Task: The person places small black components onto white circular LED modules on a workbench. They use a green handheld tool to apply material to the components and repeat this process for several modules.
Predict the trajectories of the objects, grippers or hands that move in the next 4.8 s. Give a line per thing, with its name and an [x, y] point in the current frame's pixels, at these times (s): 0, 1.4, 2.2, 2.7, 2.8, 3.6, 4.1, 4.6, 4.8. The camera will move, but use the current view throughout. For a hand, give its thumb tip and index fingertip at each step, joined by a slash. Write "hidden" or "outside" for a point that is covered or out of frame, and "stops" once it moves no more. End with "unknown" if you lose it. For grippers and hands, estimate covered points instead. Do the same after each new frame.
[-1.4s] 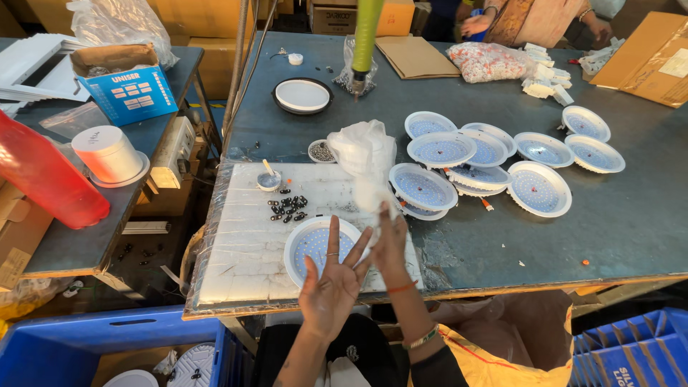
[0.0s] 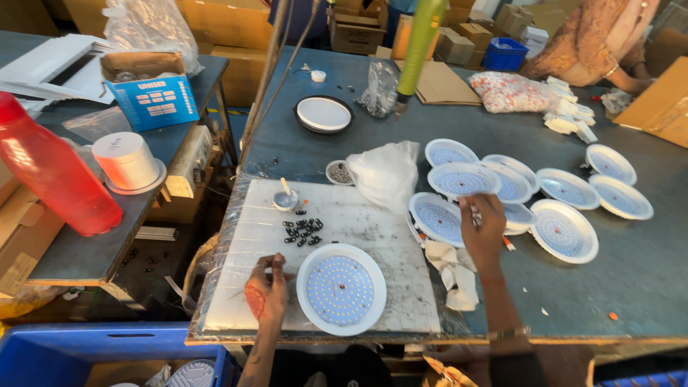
small round dish of screws: [340, 172] [302, 161] [185, 141] [166, 142] stops
thin translucent plastic bag: [384, 175] [384, 175] [384, 175] [384, 175] [384, 175] [401, 176] [373, 159] [369, 172] [375, 175]
stack of white diffuser discs: [381, 181] [381, 181] [381, 181] [381, 181] [381, 181] [380, 174] [379, 170] [367, 182] [375, 182]
left hand: [281, 257]/[281, 261] [298, 253]/[298, 265] unknown
right hand: [464, 203]/[464, 201] [314, 178]/[307, 175] [198, 152]/[197, 155] [192, 156]/[178, 152] [224, 155]/[213, 152] [353, 171]/[356, 157] [377, 106]/[380, 116] [399, 116]/[389, 123] [396, 127]/[395, 132]

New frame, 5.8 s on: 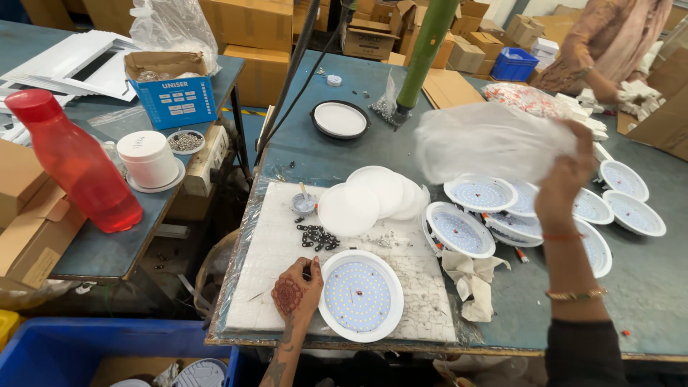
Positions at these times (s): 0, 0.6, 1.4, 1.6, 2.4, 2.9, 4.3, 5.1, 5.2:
thin translucent plastic bag: [489, 142] outside hidden hidden hidden hidden hidden hidden hidden
white round LED module: [360, 295] [360, 295] [360, 295] [360, 295] [364, 286] [397, 264] [356, 297] stops
left hand: [316, 258]/[313, 268] [301, 266]/[295, 270] [306, 267]/[301, 271] [306, 265]/[302, 270] [308, 264]/[308, 278] [316, 268]/[311, 279] [346, 265]/[326, 253] [321, 300]/[319, 278] [339, 327]/[321, 286]
right hand: [560, 163]/[562, 133] outside [466, 377]/[459, 372] [495, 365]/[497, 364] [374, 324]/[370, 314] [449, 258]/[440, 250] [399, 308]/[401, 293] [384, 296]/[388, 284] [385, 288]/[388, 280]

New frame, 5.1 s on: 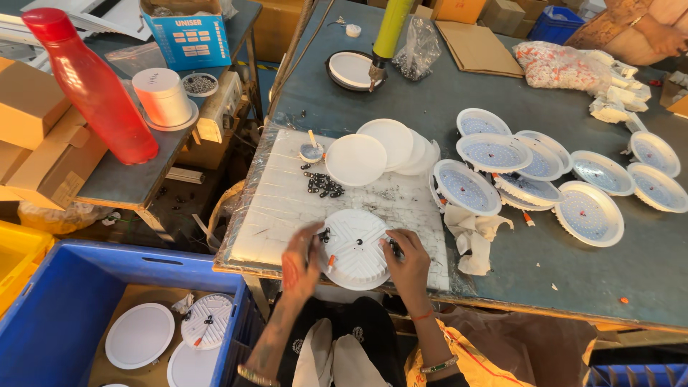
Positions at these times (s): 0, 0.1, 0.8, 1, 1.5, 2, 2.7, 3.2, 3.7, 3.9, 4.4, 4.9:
left hand: [322, 241]/[321, 221] [338, 266]/[323, 228] [341, 245]/[331, 204] [362, 272]/[350, 213] [369, 280]/[359, 215] [370, 278]/[359, 214] [372, 279]/[356, 215] [371, 279]/[361, 226] [372, 280]/[356, 230] [372, 279]/[357, 230] [371, 279]/[356, 231] [371, 278]/[363, 227]
right hand: [383, 243]/[389, 233] [385, 237]/[388, 229] [365, 229]/[366, 225] [372, 231]/[371, 225] [372, 231]/[372, 225] [364, 230]/[371, 230] [370, 232]/[372, 230] [370, 231]/[370, 224] [369, 231]/[366, 225] [371, 234]/[365, 228] [372, 233]/[367, 226] [364, 239]/[366, 232]

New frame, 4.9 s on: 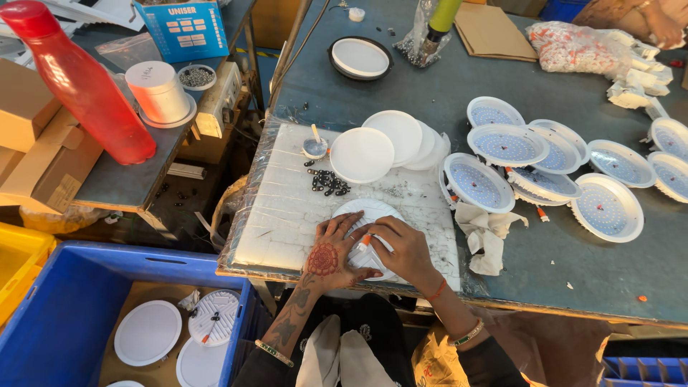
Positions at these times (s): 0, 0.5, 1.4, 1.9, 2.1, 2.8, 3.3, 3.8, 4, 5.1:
small black plastic clamp: hidden hidden hidden hidden [338, 196] [372, 234] stops
left hand: [379, 280]/[370, 226] [376, 277]/[372, 225] [365, 274]/[373, 245] [363, 275]/[372, 250] [361, 275]/[372, 250] [363, 275]/[372, 248] [364, 274]/[372, 247] [366, 275]/[373, 245] [366, 275]/[373, 246] [370, 275]/[372, 257]
right hand: [372, 239]/[373, 232] [376, 249]/[380, 247] [386, 229]/[377, 221] [331, 193]/[327, 192] [343, 202]/[342, 197] [386, 243]/[375, 236] [382, 240]/[373, 234] [383, 240]/[373, 233] [383, 242]/[372, 235] [439, 137]/[452, 117]

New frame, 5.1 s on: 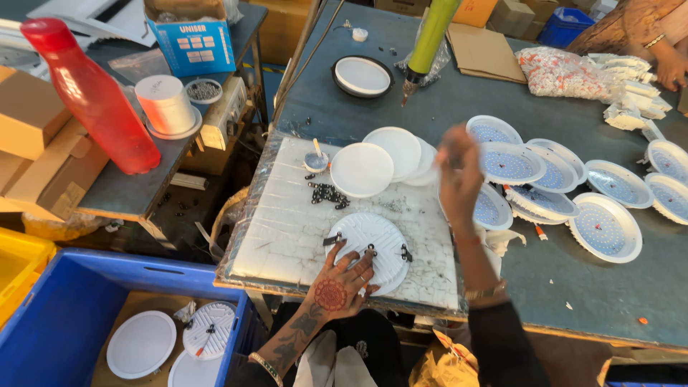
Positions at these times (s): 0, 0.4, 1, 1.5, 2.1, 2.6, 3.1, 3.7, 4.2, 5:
green hanging electric screwdriver: [431, 39] [452, 8] [437, 170] [418, 191] [415, 196] [420, 201] [416, 197] [415, 198] [412, 198] [405, 199]
left hand: [367, 290]/[370, 272] [378, 300]/[368, 272] stops
right hand: [437, 155]/[450, 135] outside [452, 174]/[412, 177] [435, 201]/[402, 197] [428, 206]/[397, 201] [432, 203]/[398, 201] [428, 204]/[394, 200] [431, 206]/[396, 201] [426, 208]/[391, 203] [422, 218]/[384, 211]

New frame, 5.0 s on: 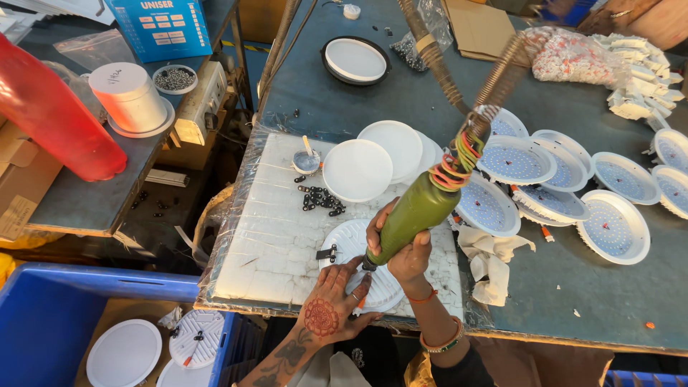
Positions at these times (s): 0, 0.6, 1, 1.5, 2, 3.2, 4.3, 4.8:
green hanging electric screwdriver: [412, 218] [436, 242] [437, 250] [432, 241] [442, 231] outside stops
white diffuser disc: [357, 170] [357, 170] [357, 170] [357, 170] [357, 170] [357, 170] [357, 170] [373, 161]
left hand: [377, 319]/[367, 278] [375, 314]/[367, 274] [376, 313]/[366, 275] [376, 315]/[367, 274] [379, 321]/[367, 275] [367, 238]/[358, 237] [309, 240]/[305, 236] [307, 243]/[306, 240]
right hand: [430, 236]/[385, 224] [432, 221]/[393, 215] [433, 227]/[396, 219] [436, 226]/[395, 218] [447, 239]/[401, 223] [394, 296]/[393, 272] [391, 201]/[387, 192] [403, 174]/[407, 168]

